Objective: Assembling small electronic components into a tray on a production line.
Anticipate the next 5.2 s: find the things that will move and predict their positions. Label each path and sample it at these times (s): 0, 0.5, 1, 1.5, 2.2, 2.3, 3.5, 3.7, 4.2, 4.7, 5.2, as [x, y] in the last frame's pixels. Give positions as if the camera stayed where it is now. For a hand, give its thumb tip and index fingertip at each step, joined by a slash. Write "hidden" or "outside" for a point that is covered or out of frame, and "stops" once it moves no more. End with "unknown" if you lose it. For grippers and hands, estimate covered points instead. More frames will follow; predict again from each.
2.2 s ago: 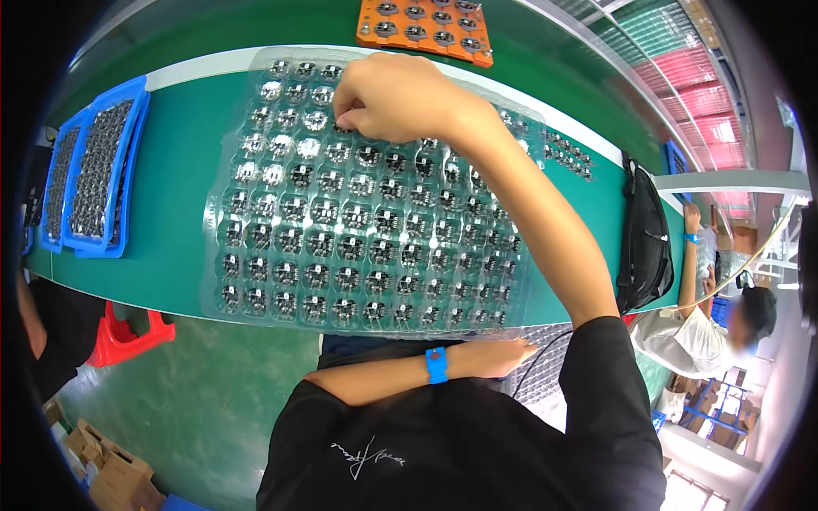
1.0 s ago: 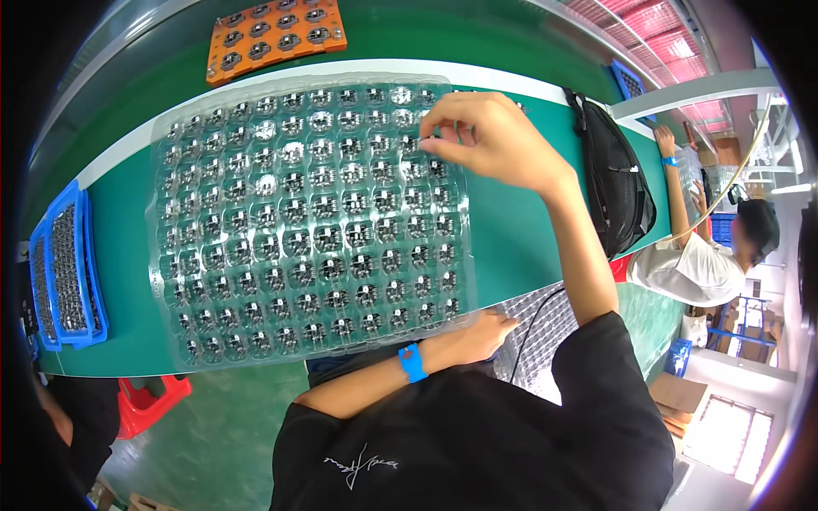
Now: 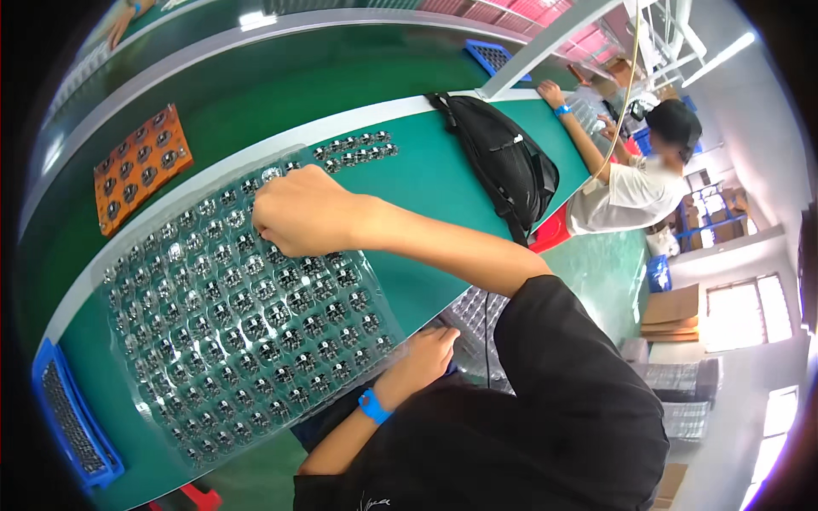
blue tray of grey housings: [496, 60] [496, 60] [496, 60] [485, 58] [422, 38] [375, 31] [270, 316] [283, 315] stops
small black circuit board: [321, 152] [321, 152] [321, 152] [321, 152] [321, 152] [321, 152] [321, 152] [321, 152] [321, 152] [316, 155] [290, 193]
small black circuit board: [336, 146] [336, 146] [336, 146] [336, 146] [336, 146] [336, 146] [336, 146] [336, 146] [336, 146] [330, 149] [312, 192]
left hand: [453, 347]/[458, 334] [432, 238]/[430, 236] [416, 44]/[409, 54] [467, 63]/[460, 69] [384, 36]/[386, 39] [335, 35]/[334, 39] [202, 381]/[175, 346] [224, 393]/[201, 364] [368, 379]/[373, 326] [325, 149]/[311, 132] [286, 196]/[276, 189]
right hand: [277, 231]/[280, 228] [390, 85]/[391, 100] [379, 96]/[380, 113] [362, 135]/[372, 135] [376, 111]/[384, 117] [376, 109]/[379, 111] [400, 82]/[397, 91] [396, 93]/[393, 99] [363, 133]/[362, 124] [337, 145]/[335, 139] [338, 185]/[330, 177]

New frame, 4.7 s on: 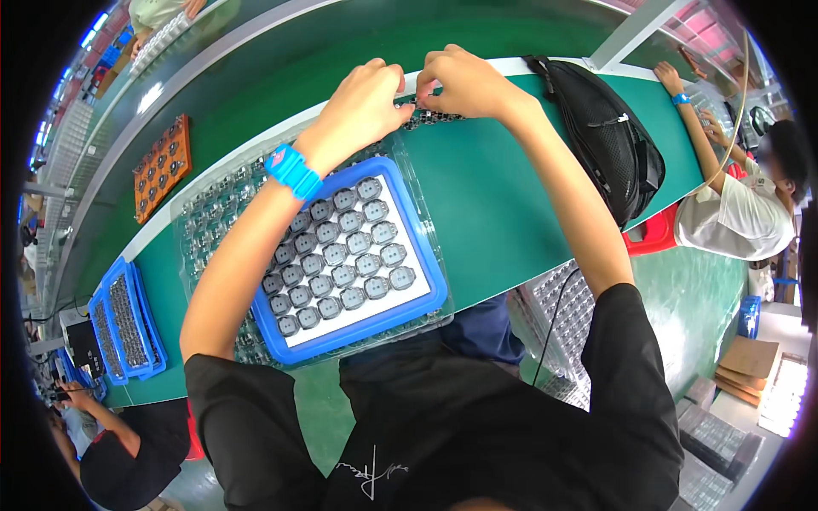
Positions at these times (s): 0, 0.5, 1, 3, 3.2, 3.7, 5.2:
blue tray of grey housings: [339, 259] [339, 259] [339, 259] [339, 253] [387, 219] [488, 208] [487, 208]
clear plastic tray of circuit boards: [307, 243] [307, 243] [307, 243] [310, 237] [287, 254] [307, 238] [307, 238]
small black circuit board: [404, 110] [359, 146] [261, 239] [431, 169] stops
small black circuit board: [421, 105] [379, 147] [281, 228] [452, 165] stops
small black circuit board: [416, 120] [416, 120] [416, 120] [416, 120] [416, 120] [416, 120] [435, 188]
small black circuit board: [434, 115] [434, 115] [434, 115] [434, 115] [434, 115] [434, 115] [455, 184]
left hand: [411, 105]/[397, 87] [348, 149]/[341, 142] [253, 252]/[249, 243] [199, 300]/[192, 291] [189, 308]/[181, 304] [238, 206]/[230, 194] [426, 200]/[426, 193]
right hand: [427, 101]/[426, 96] [406, 142]/[397, 133] [296, 223]/[292, 215] [404, 199]/[432, 209] [472, 166]/[495, 183] [554, 174]/[568, 190] [470, 191]/[466, 179]

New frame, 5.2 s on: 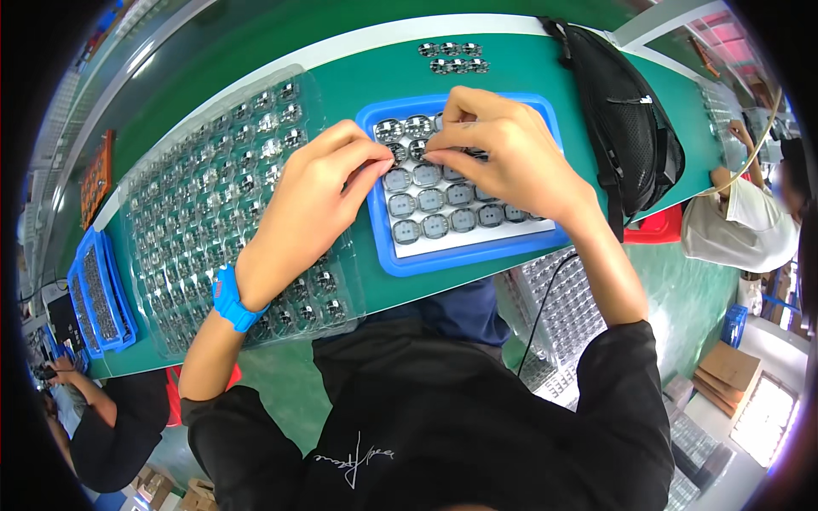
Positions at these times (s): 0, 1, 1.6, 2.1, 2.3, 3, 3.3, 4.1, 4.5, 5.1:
small black circuit board: [428, 50] [428, 50] [428, 50] [428, 50] [431, 47] [387, 184] [399, 178] stops
small black circuit board: [450, 49] [450, 49] [450, 49] [450, 49] [446, 48] [426, 177] stops
left hand: [384, 168]/[385, 158] [386, 163]/[391, 150] [390, 162]/[391, 150] [426, 38]/[415, 28] [436, 45]/[422, 36] [378, 200]/[376, 187] [389, 194]/[393, 182] [395, 193]/[391, 184] [399, 194]/[393, 178] [435, 121]/[421, 107]
right hand: [441, 158]/[437, 144] [435, 156]/[434, 145] [438, 154]/[432, 145] [472, 41]/[473, 30] [459, 41]/[460, 30] [448, 190]/[446, 176] [441, 187]/[443, 175] [438, 185]/[436, 174] [438, 188]/[437, 175] [518, 83]/[515, 73]

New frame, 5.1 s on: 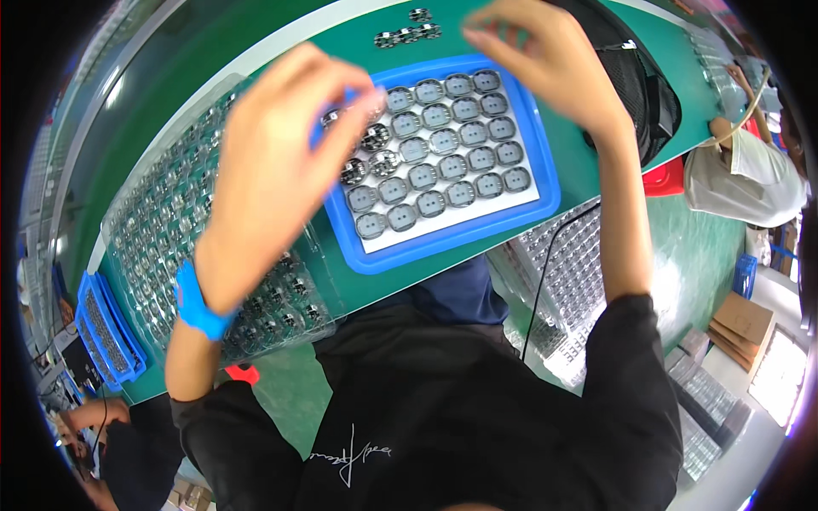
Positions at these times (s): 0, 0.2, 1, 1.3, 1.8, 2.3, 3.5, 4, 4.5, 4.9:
small black circuit board: [385, 40] [391, 38] [345, 206] [364, 200] stops
small black circuit board: [419, 15] [422, 13] [400, 195] [392, 192] stops
small black circuit board: [406, 34] [406, 34] [406, 34] [406, 34] [406, 34] [406, 34] [406, 34] [406, 34] [414, 30] [361, 231]
small black circuit board: [429, 31] [429, 31] [429, 31] [429, 31] [429, 31] [429, 31] [429, 31] [429, 31] [432, 27] [417, 218]
left hand: [381, 103]/[364, 90] [391, 28]/[377, 22] [337, 227]/[329, 213] [355, 225]/[352, 211] [359, 220]/[357, 206] [356, 220]/[360, 205] [357, 219]/[354, 206] [349, 129]/[332, 118] [423, 24]/[407, 20] [344, 243]/[346, 232]
right hand: [478, 42]/[475, 32] [436, 13]/[435, 2] [431, 204]/[423, 191] [422, 210]/[412, 193] [418, 205]/[412, 193] [414, 203]/[413, 193] [408, 204]/[407, 189] [462, 42]/[463, 29] [447, 28]/[450, 20] [448, 219]/[436, 209]

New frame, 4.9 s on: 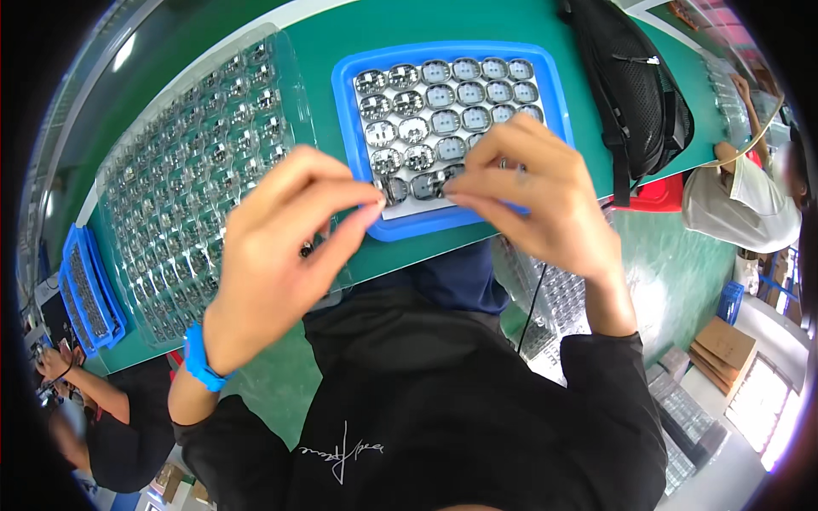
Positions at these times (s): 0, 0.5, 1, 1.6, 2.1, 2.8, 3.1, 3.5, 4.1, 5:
small black circuit board: [383, 192] [393, 190] [390, 199] [390, 203] [390, 205] [392, 201] [392, 203] [393, 202] [395, 204] [236, 286]
small black circuit board: [441, 187] [432, 191] [449, 209] [442, 200] [432, 193] [426, 189] [426, 189] [427, 189] [429, 192] [255, 280]
left hand: [363, 203]/[369, 189] [380, 212]/[381, 199] [377, 224]/[381, 203] [375, 226]/[382, 201] [372, 225]/[382, 202] [376, 226]/[384, 202] [375, 226]/[383, 202] [376, 226]/[384, 201] [374, 227]/[383, 201] [397, 190]/[403, 162]
right hand: [470, 193]/[462, 180] [461, 211]/[453, 195] [473, 243]/[464, 214] [483, 238]/[458, 202] [472, 231]/[450, 193] [460, 213]/[446, 194] [461, 214]/[448, 192] [457, 212]/[443, 190] [456, 215]/[439, 193] [471, 215]/[473, 186]

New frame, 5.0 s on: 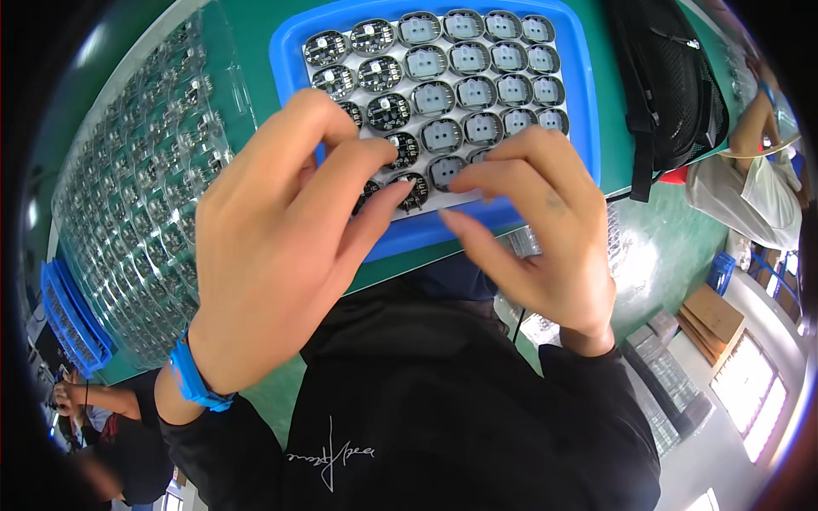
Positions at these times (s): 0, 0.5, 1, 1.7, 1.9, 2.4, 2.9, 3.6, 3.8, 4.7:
blue tray of grey housings: [438, 111] [438, 111] [438, 111] [457, 89] [492, 70] [335, 156] [218, 241] [186, 280] stops
clear plastic tray of circuit boards: [153, 192] [153, 192] [153, 192] [202, 173] [210, 167] [194, 178] [121, 260] stops
small black circuit board: hidden hidden hidden hidden hidden outside outside [118, 25] [114, 195] [160, 166]
small black circuit board: hidden hidden hidden hidden hidden outside outside outside [172, 135] [194, 134]
left hand: [366, 194]/[370, 161] [378, 176]/[391, 157] [222, 181]/[211, 143] [112, 315]/[109, 306] [118, 313]/[121, 306] [129, 314]/[134, 311] [72, 203]/[72, 200] unknown
right hand: [463, 219]/[467, 188] [501, 184]/[505, 167] [577, 96]/[582, 77] [577, 86]/[584, 82] [618, 82]/[617, 74] [580, 101]/[570, 77] [397, 130]/[416, 116] outside [191, 113]/[175, 106] [210, 122]/[197, 110]

